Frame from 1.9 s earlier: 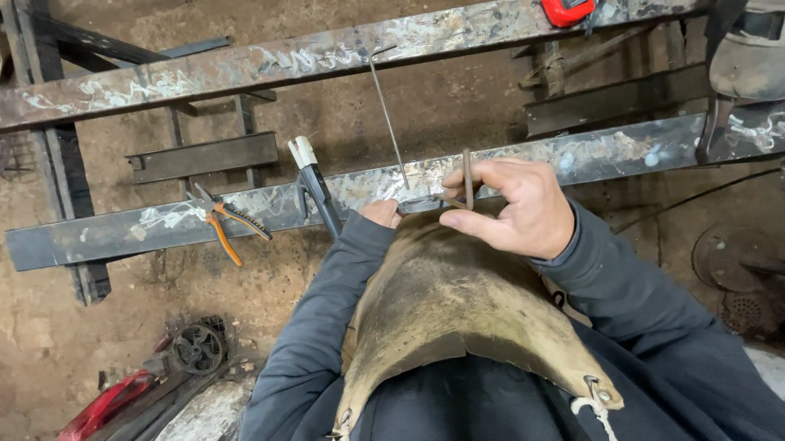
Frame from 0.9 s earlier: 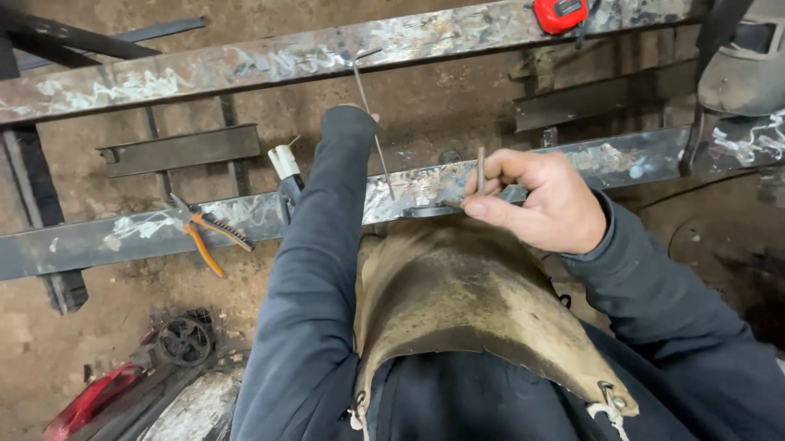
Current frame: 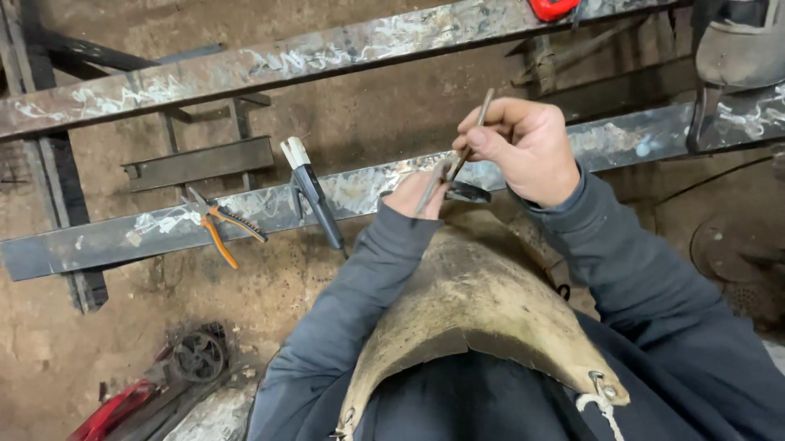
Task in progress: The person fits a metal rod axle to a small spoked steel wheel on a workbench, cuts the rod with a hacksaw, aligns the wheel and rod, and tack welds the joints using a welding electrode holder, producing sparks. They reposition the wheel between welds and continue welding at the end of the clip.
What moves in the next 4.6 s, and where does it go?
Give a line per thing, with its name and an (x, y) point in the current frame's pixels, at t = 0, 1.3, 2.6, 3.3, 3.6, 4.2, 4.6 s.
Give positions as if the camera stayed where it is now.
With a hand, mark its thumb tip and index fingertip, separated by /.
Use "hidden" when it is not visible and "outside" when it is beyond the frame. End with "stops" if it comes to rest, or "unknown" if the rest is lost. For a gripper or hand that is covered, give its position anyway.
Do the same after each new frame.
small spoked steel wheel: (456, 192) (505, 175) (493, 185) (495, 179) (498, 179) (502, 178) (503, 175)
rusty L-shaped metal rod: (469, 147) (483, 130) stops
grey L-shaped metal rod: (439, 174) (615, 156) (567, 201) (567, 191) (578, 193) (610, 190) (613, 179)
left hand: (443, 186)/(444, 167) (465, 156)/(461, 142) (471, 152)/(464, 130) (471, 149)/(466, 134) stops
right hand: (473, 134)/(466, 128) (487, 136)/(480, 130) stops

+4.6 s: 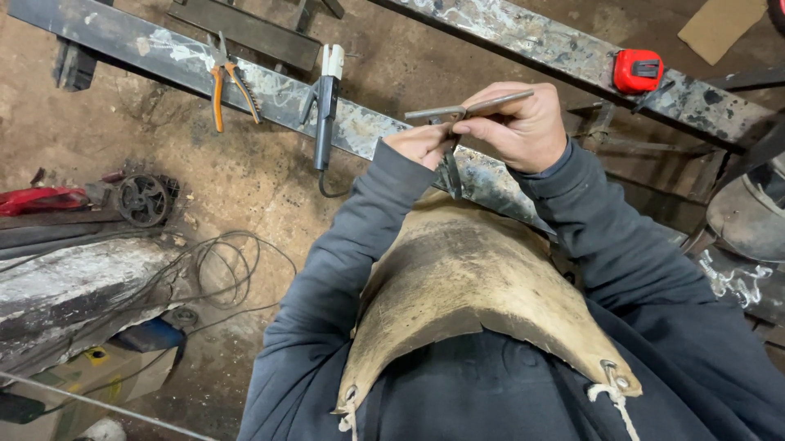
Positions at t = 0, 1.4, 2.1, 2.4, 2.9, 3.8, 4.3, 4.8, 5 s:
small spoked steel wheel: (450, 168) (450, 157) (447, 151) stops
rusty L-shaped metal rod: (464, 120) (457, 95) (452, 83) (451, 84) (452, 86) (457, 89) (465, 88) stops
grey L-shaped metal rod: (453, 119) (450, 95) (444, 85) (444, 85) (445, 87) (450, 89) (456, 90) stops
left hand: (448, 143)/(454, 125) (449, 118)/(453, 104) (445, 101)/(443, 93) (446, 103)/(444, 93) (446, 101)/(446, 89) (451, 108)/(447, 93) (421, 125)/(416, 109) (432, 153)/(417, 114) (436, 177)/(415, 114)
right hand: (464, 126)/(463, 117) (458, 89)/(457, 79) (449, 66)/(449, 60) (450, 67)/(450, 63) (450, 66)/(448, 60) (456, 69)/(454, 62) (464, 69)/(463, 59) (467, 74)/(467, 63) (469, 74)/(468, 63)

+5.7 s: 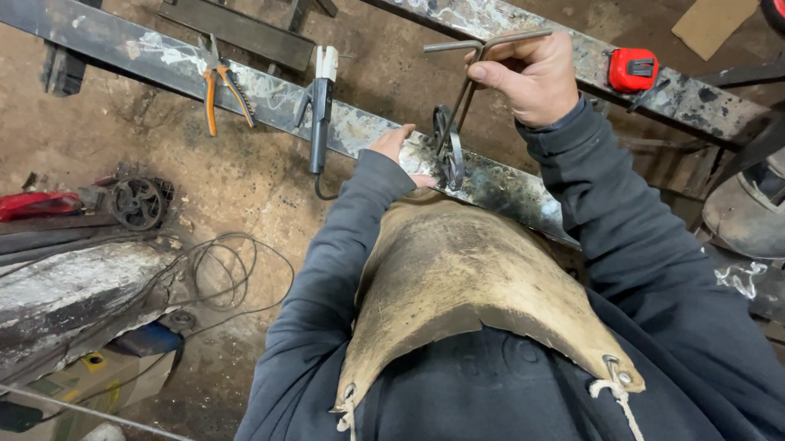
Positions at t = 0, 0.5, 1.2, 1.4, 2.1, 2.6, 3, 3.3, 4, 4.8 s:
small spoked steel wheel: (448, 148) (451, 149) (454, 150) (453, 147) (452, 145) (437, 148) (416, 153) (390, 150) hidden hidden
rusty L-shaped metal rod: (471, 89) (472, 91) (473, 91) (468, 76) (465, 71) (455, 107) (460, 149) (439, 157) (425, 140) (439, 110)
grey L-shaped metal rod: (464, 91) (464, 92) (465, 93) (459, 78) (457, 73) (446, 107) (437, 168) (418, 178) (419, 169) (430, 142)
left hand: (432, 183)/(411, 124) (437, 187)/(415, 125) (437, 185)/(415, 123) (436, 184)/(416, 123) (443, 181)/(422, 119) (439, 179)/(415, 114) (418, 199)/(399, 128) (411, 205)/(402, 149) (409, 162)/(400, 155) (422, 142)/(408, 140)
right hand: (475, 69)/(477, 63) (473, 74)/(475, 67) (476, 72)/(477, 63) (470, 55)/(472, 50) (463, 46)/(469, 49) (457, 92)/(457, 84) (453, 158)/(441, 147) (434, 168)/(419, 157) (423, 157)/(412, 151) (434, 133)/(424, 126)

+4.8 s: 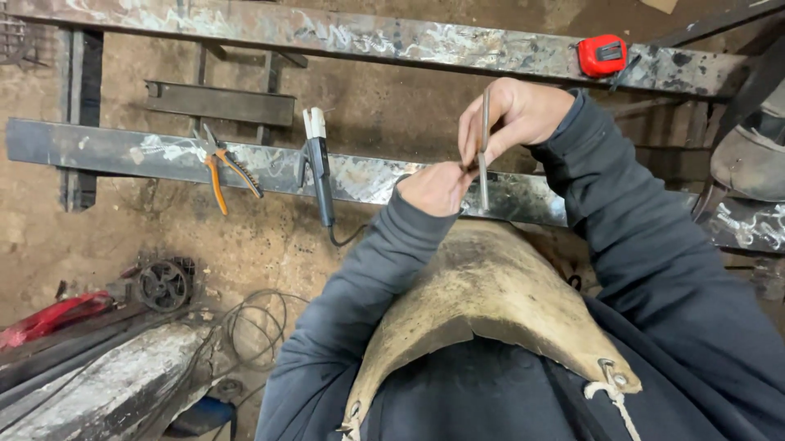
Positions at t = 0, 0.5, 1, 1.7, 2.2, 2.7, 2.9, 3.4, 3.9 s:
small spoked steel wheel: hidden (457, 172) (458, 169) hidden hidden (479, 171) (479, 171) (474, 180) (466, 190)
rusty L-shaped metal rod: (483, 141) (482, 144) (481, 144) (474, 143) (474, 144) (470, 141) (468, 138) (455, 137) (439, 131)
grey L-shaped metal rod: (482, 172) (481, 176) (482, 175) (477, 176) (476, 177) (474, 173) (472, 171) (447, 166) (433, 138)
left hand: (471, 173)/(457, 176) (472, 175)/(461, 176) (472, 173)/(462, 176) (471, 176)/(460, 180) (469, 177)/(458, 182) (467, 176)/(457, 179) (466, 173)/(455, 182) (455, 166)/(448, 167) (441, 148)/(435, 139)
right hand: (486, 164)/(473, 160) (488, 171)/(466, 166) (488, 169)/(473, 164) (487, 170)/(467, 167) (484, 170)/(465, 166) (484, 167)/(466, 165) (481, 164)/(464, 160) (460, 159)/(452, 155) (435, 135)/(438, 132)

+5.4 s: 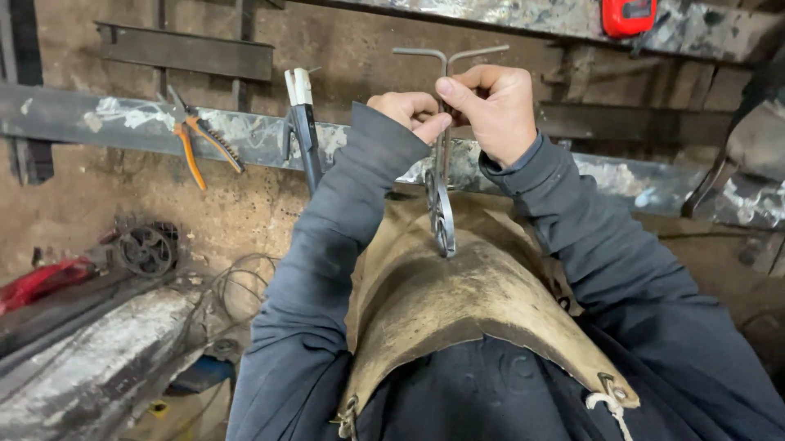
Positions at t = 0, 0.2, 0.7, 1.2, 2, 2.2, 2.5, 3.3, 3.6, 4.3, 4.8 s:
rusty L-shaped metal rod: (448, 110) (450, 113) (453, 120) (449, 126) (448, 129) (449, 127) (448, 127) (449, 129) (447, 127) (451, 129) (455, 129)
grey L-shaped metal rod: (440, 113) (444, 114) (448, 123) (444, 127) (441, 131) (441, 130) (439, 129) (442, 129) (440, 127) (444, 129) (448, 128)
left hand: (447, 118)/(440, 116) (450, 120)/(443, 116) (452, 123)/(449, 121) (448, 129)/(440, 126) (442, 85)/(443, 71) (443, 82)/(443, 76) (444, 87)/(442, 77) (432, 116)/(420, 111) (445, 150)/(434, 149) (446, 146)/(437, 149) (451, 156)/(439, 157)
right hand: (445, 84)/(445, 91) (449, 83)/(448, 93) (454, 89)/(453, 103) (446, 96)/(450, 109) (443, 99)/(450, 112) (444, 96)/(450, 110) (443, 96)/(448, 110) (443, 97)/(446, 109) (442, 95)/(446, 107) (446, 98)/(450, 111) (451, 99)/(453, 111)

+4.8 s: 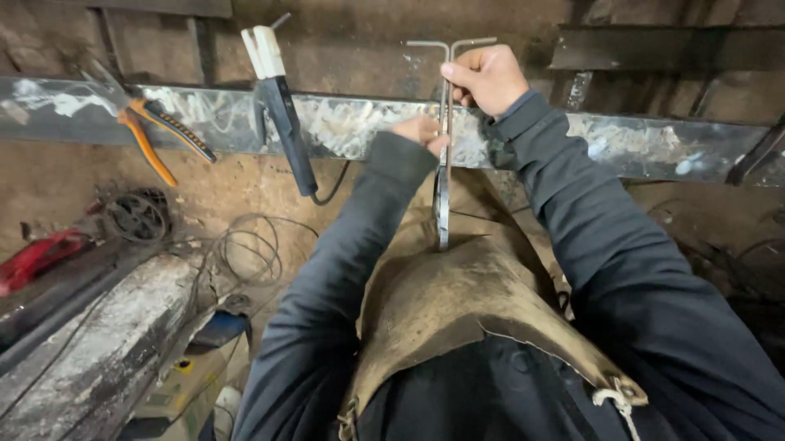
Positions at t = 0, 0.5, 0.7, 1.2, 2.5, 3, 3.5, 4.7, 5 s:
left hand: (448, 141)/(435, 140) (437, 226)/(415, 177) (435, 223)/(412, 176) (427, 185)/(405, 165) (435, 53)/(431, 41) (435, 56)/(432, 43) (448, 133)/(439, 135) (456, 135)/(434, 132) (453, 137)/(438, 139)
right hand: (444, 72)/(447, 85) (448, 72)/(450, 86) (449, 69)/(451, 82) (449, 69)/(452, 84) (451, 72)/(454, 87) (449, 77)/(455, 93) (451, 74)/(455, 89) (445, 99)/(460, 94) (449, 103)/(458, 103)

